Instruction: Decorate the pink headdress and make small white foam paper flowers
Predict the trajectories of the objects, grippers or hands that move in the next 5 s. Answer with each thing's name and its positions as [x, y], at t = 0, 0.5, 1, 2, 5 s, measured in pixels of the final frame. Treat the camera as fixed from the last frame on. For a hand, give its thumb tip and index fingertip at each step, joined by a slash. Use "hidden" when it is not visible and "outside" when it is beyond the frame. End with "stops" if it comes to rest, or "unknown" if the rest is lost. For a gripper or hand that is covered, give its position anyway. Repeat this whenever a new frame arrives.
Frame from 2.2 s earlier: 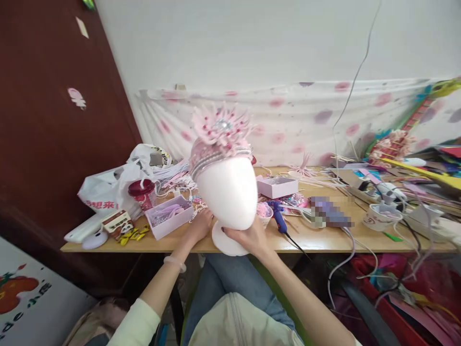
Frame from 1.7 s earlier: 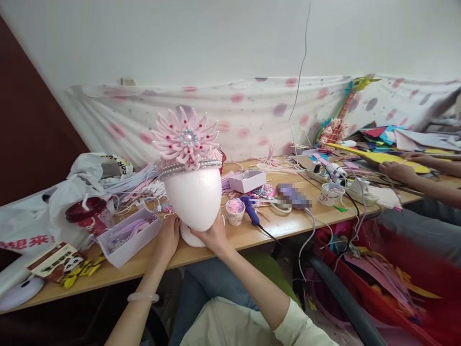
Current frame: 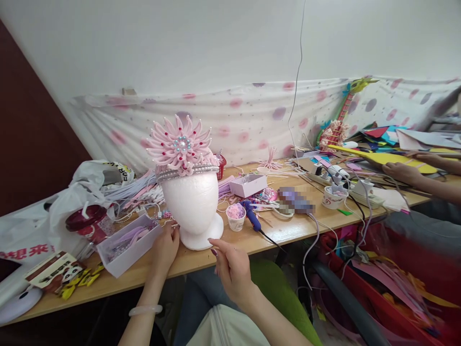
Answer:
white mannequin head with pink headdress: [190, 192] [190, 192] [190, 188] [194, 171] [185, 177]
smartphone: [296, 200] [296, 200] [296, 200] [290, 194] [287, 187]
left hand: [176, 228]/[177, 224] [177, 232]/[177, 225] [207, 231]/[200, 217] [206, 207]/[202, 200] unknown
right hand: [219, 250]/[208, 242] [218, 250]/[220, 224] [233, 245]/[229, 232] [284, 190]/[282, 186] [271, 164]/[271, 166]

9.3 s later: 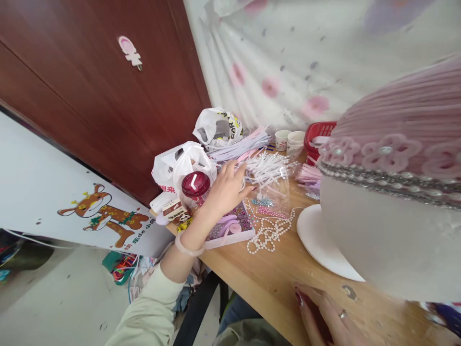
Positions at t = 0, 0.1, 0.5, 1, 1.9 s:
light lilac folded pipe cleaner: [227, 220] [227, 220] [227, 220] [219, 213] [201, 203]
left hand: [250, 186]/[248, 167] [249, 198]/[250, 187] [221, 230]/[229, 221] [214, 222]/[221, 223] [198, 217]/[202, 207]

